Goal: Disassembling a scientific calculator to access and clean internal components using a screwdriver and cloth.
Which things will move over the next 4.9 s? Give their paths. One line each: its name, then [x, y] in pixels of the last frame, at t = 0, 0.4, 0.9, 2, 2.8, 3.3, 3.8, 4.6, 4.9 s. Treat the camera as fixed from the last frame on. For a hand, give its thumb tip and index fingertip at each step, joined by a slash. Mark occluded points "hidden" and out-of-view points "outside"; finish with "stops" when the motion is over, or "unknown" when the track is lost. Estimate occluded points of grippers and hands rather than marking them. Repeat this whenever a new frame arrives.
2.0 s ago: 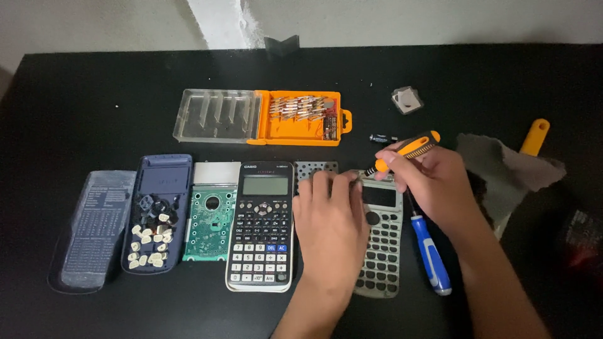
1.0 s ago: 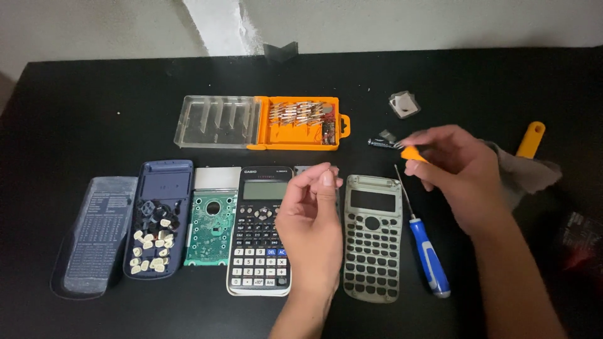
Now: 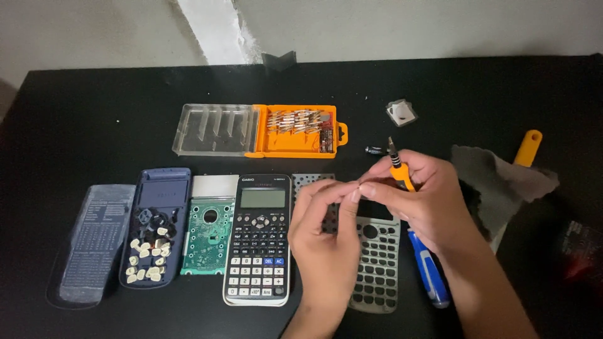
orange and black precision screwdriver: [401, 173] [398, 179] [390, 182] [385, 182] stops
left hand: [353, 194]/[357, 185] [368, 198]/[364, 175] [360, 207]/[342, 172] [362, 208]/[347, 172] [352, 196]/[351, 179] [346, 196]/[349, 181] stops
right hand: [361, 190]/[362, 182] [370, 185]/[367, 169] [365, 186]/[367, 175] [364, 185]/[366, 176] [361, 191]/[363, 182] [360, 193]/[361, 182] [360, 194]/[358, 182] [360, 194]/[356, 184] [365, 192]/[360, 178]

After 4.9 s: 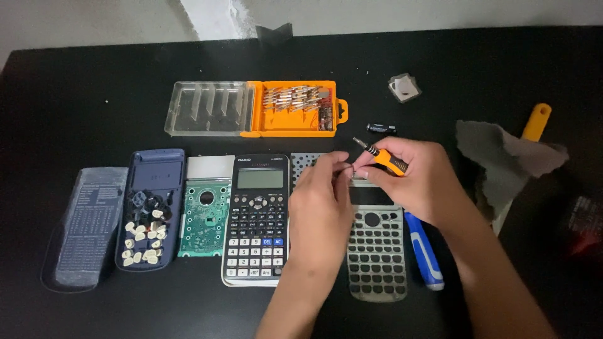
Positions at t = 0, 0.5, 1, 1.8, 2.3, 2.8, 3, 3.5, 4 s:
orange and black precision screwdriver: [385, 159] [386, 156] [385, 155] [397, 165] [395, 168] stops
left hand: [342, 173]/[347, 157] [341, 175]/[348, 158] [338, 178]/[346, 155] [355, 190]/[341, 151] [351, 186]/[345, 153] stops
right hand: [365, 172]/[360, 157] [361, 173]/[359, 157] [358, 176]/[358, 159] [377, 174]/[369, 159] [374, 178]/[368, 166] [372, 177]/[367, 169] [373, 178]/[367, 170] [375, 180]/[368, 173] [373, 184]/[368, 176]

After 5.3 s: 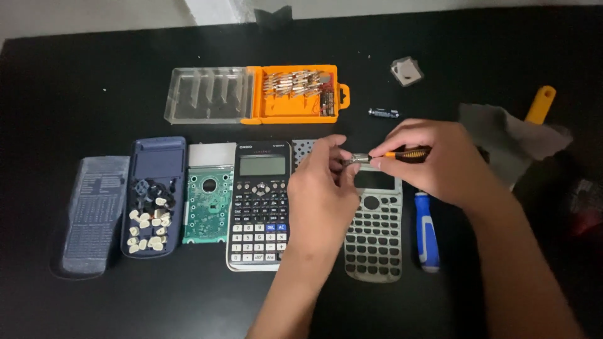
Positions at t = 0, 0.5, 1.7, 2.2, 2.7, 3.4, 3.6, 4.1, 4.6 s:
orange and black precision screwdriver: [398, 154] [397, 154] hidden hidden hidden [425, 120] [421, 119] [407, 127] [424, 112]
grey calculator front shell: [374, 218] [374, 218] [377, 213] [378, 190] [375, 214] stops

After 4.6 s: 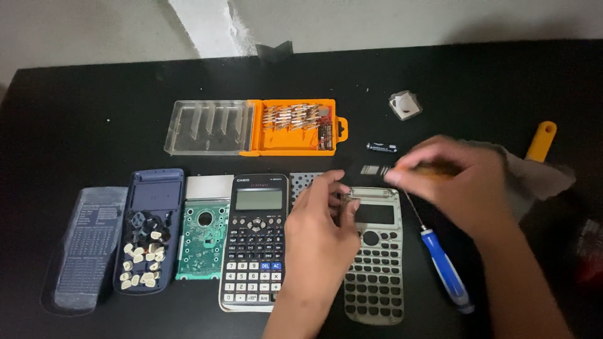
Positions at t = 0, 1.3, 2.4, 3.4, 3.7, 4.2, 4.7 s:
orange and black precision screwdriver: [419, 172] [421, 158] stops
blue-handled screwdriver: [440, 258] [446, 238] [490, 150] [403, 134] [401, 140] [393, 147] [398, 149]
right hand: [390, 179]/[398, 168] [427, 219]/[413, 210] [434, 143]/[426, 140] [361, 166]/[354, 167] [359, 169]/[354, 170] stops

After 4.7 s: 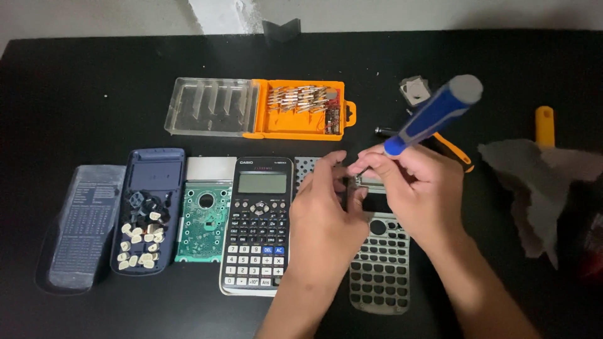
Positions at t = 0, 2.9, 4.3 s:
blue-handled screwdriver: [427, 121] [498, 207] [509, 334]
grey calculator front shell: [380, 245] [377, 180] [361, 297]
grey cleaning cloth: [539, 183] [539, 183] outside
right hand: [371, 154]/[361, 159] [529, 275]/[532, 263] outside

